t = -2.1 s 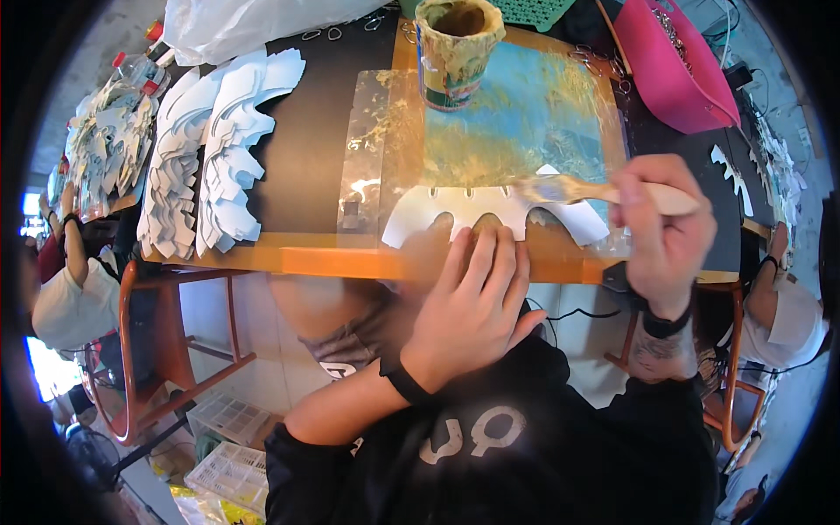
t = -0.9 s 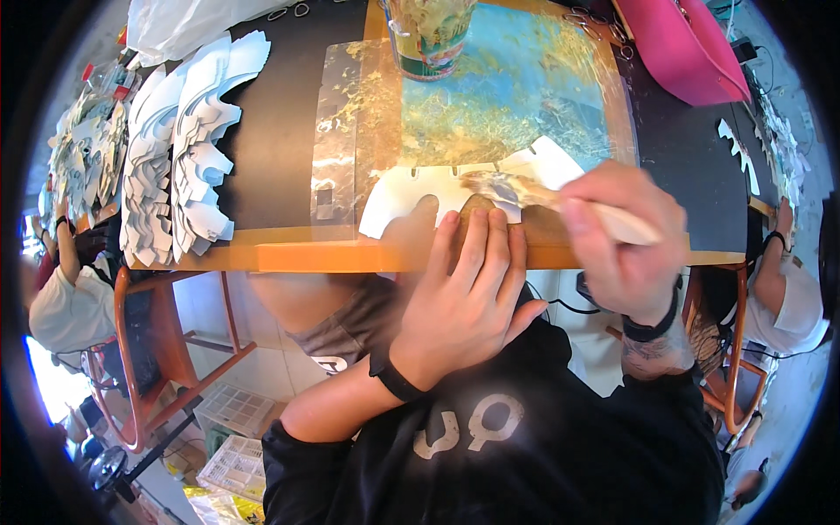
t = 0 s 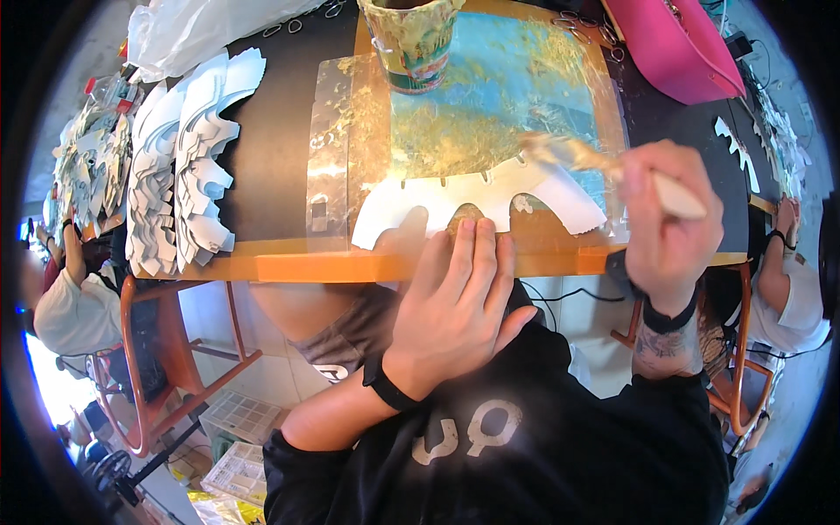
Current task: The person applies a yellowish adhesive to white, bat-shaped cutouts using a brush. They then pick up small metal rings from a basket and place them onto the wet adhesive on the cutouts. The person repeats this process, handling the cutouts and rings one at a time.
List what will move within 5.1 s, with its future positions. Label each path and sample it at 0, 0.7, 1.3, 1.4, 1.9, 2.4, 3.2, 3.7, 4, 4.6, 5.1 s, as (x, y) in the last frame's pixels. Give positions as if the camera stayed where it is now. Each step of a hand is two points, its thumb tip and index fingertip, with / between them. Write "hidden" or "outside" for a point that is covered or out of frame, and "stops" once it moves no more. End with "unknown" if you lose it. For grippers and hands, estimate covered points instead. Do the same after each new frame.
wooden glue brush: (610, 168) (615, 173) (614, 161) (618, 164) (710, 6) outside (708, 54) (491, 144) (662, 144) (631, 152) (451, 218)
left hand: (525, 306)/(505, 238) (526, 308)/(504, 238) (523, 309)/(505, 239) (524, 309)/(505, 239) (497, 325)/(497, 271) (415, 328)/(426, 313) (416, 327)/(421, 307) (443, 302)/(414, 256) (428, 307)/(402, 262) (423, 301)/(397, 261) (430, 300)/(406, 258)
right hand: (625, 172)/(625, 163) (626, 176)/(628, 170) (623, 158)/(628, 155) (613, 174)/(619, 169) (756, 44)/(731, 19) outside unknown

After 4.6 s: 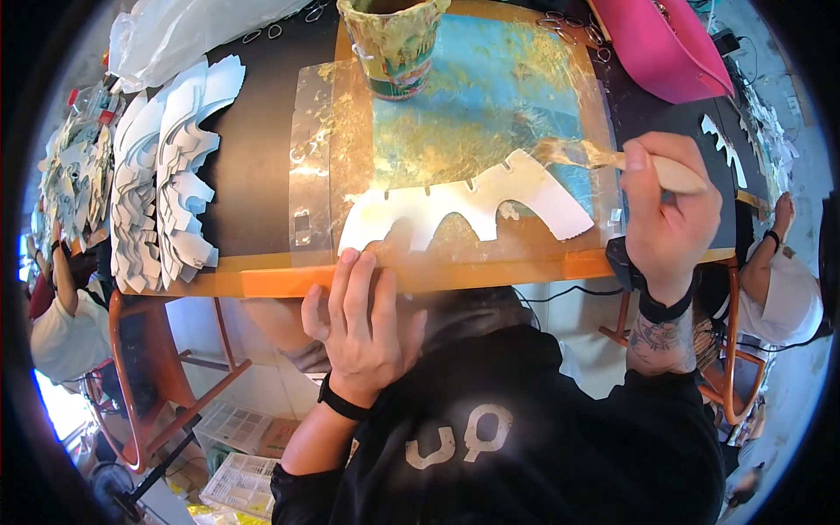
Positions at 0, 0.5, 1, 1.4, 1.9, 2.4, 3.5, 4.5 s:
wooden glue brush: (619, 160) (461, 227) (467, 202) (524, 192) (585, 193) (571, 175) (589, 185) (401, 4)
white bat-shaped cutout: (465, 199) (451, 194) (447, 202) (447, 199) (463, 197) stops
left hand: (411, 311)/(383, 273) (418, 310)/(392, 269) (420, 310)/(402, 271) (415, 307)/(397, 271) (409, 300)/(391, 269) (403, 306)/(386, 271) (399, 303)/(383, 269) (347, 329)/(345, 318)
right hand: (618, 157)/(621, 156) (450, 222)/(459, 210) (460, 197)/(467, 195) (508, 185)/(519, 182) (574, 187)/(583, 187) (575, 178)/(582, 175) (607, 180)/(615, 174) outside

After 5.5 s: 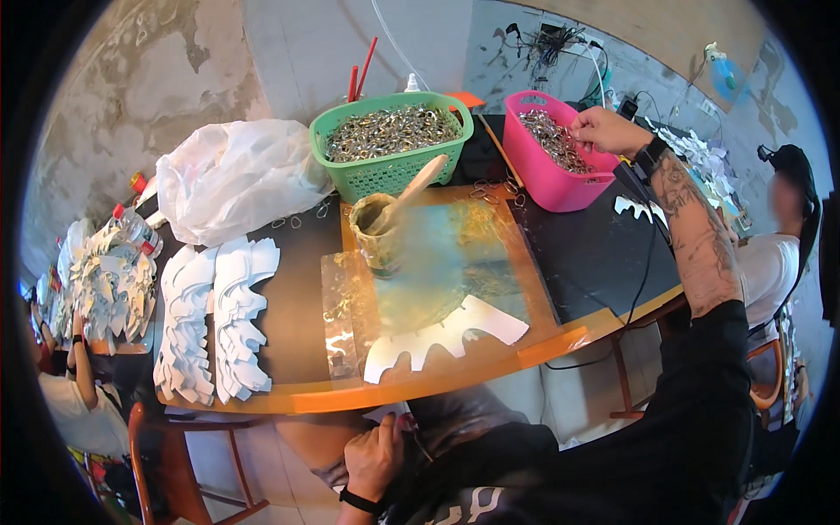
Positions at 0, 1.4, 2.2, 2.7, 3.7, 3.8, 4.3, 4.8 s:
small metal ring: hidden hidden (498, 263) (498, 263) (454, 317) (441, 325) stops
left hand: (396, 427)/(390, 418) (404, 434)/(403, 429) (399, 426)/(393, 409) (407, 424)/(399, 402) stops
right hand: (572, 138)/(576, 146) (468, 297)/(461, 293) (521, 319)/(473, 315) (513, 320)/(472, 303) (464, 308)/(463, 301) (450, 315)/(448, 309) (447, 305)/(442, 301) (491, 332)/(455, 329)

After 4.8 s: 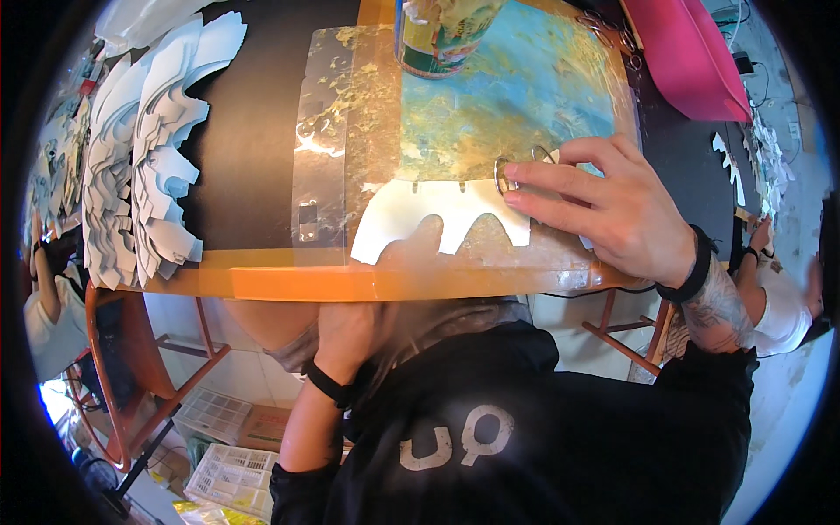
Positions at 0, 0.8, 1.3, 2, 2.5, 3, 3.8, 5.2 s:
small metal ring: hidden hidden hidden (621, 95) (562, 141) (474, 175) (475, 177) (466, 180)
left hand: (392, 293)/(389, 262) (400, 294)/(392, 251) (393, 297)/(385, 261) (383, 292)/(372, 274) (398, 307)/(388, 300) (396, 302)/(388, 296) (395, 302)/(386, 297) (390, 312)/(387, 293)
right hand: (572, 222)/(524, 197) outside outside (639, 88)/(635, 91) (577, 160)/(579, 154) (507, 178)/(531, 180) (545, 222)/(481, 199) (499, 153)/(487, 137)

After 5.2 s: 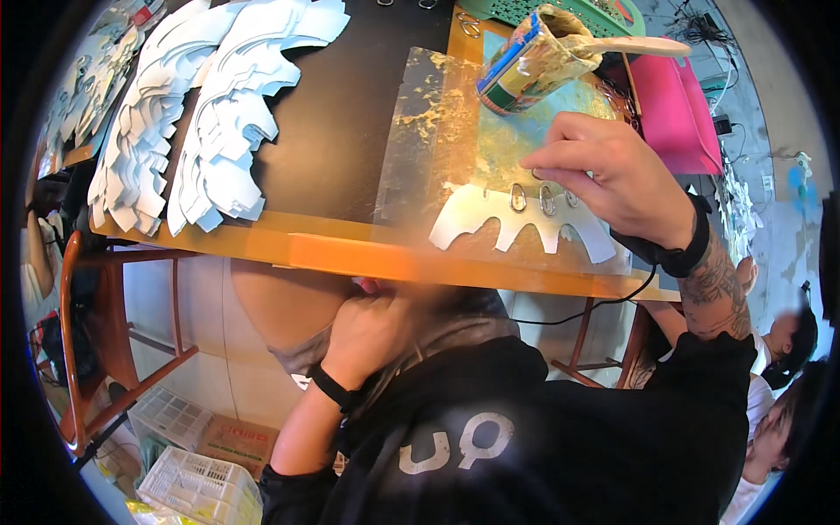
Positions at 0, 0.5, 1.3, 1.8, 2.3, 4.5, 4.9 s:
white bat-shaped cutout: (525, 211) (525, 211) (525, 211) (522, 212) (560, 216) (705, 235) (705, 235)
small metal ring: (571, 197) (571, 197) (571, 197) (571, 197) (575, 174) hidden hidden
small metal ring: (537, 172) (493, 197) (482, 193) (467, 192) (457, 181) hidden hidden
left hand: (404, 319)/(404, 300) (398, 319)/(395, 307) (400, 321)/(397, 307) (391, 316)/(392, 304) (390, 317)/(395, 312) (215, 109)/(195, 138) (147, 94)/(140, 91)
right hand: (550, 178)/(542, 166) (499, 191)/(489, 183) (543, 230)/(495, 205) (609, 232)/(617, 230) (629, 215)/(629, 212) (679, 251)/(680, 269) (674, 241)/(670, 252)

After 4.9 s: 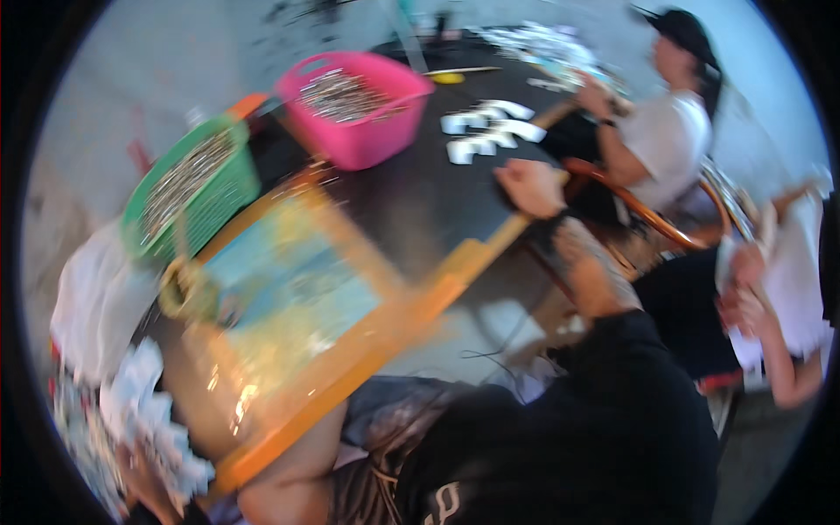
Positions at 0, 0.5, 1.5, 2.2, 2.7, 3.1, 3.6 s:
wooden glue brush: (181, 243) (181, 243) (181, 243) (178, 237) (146, 231) (140, 220) (176, 177)
white bat-shaped cutout: hidden hidden (335, 330) (348, 315) (355, 317) (357, 318) (347, 317)
left hand: (134, 440)/(129, 440) (160, 447)/(130, 440) (269, 407)/(256, 392) (364, 418)/(332, 385) (357, 416)/(338, 387) (360, 416)/(340, 386) (359, 413)/(330, 379)
right hand: (499, 174)/(510, 181) (510, 174)/(522, 183) (376, 296)/(359, 268) (172, 221)/(176, 226) (141, 214)/(132, 214) (142, 192)/(132, 195) (166, 126)/(173, 133)

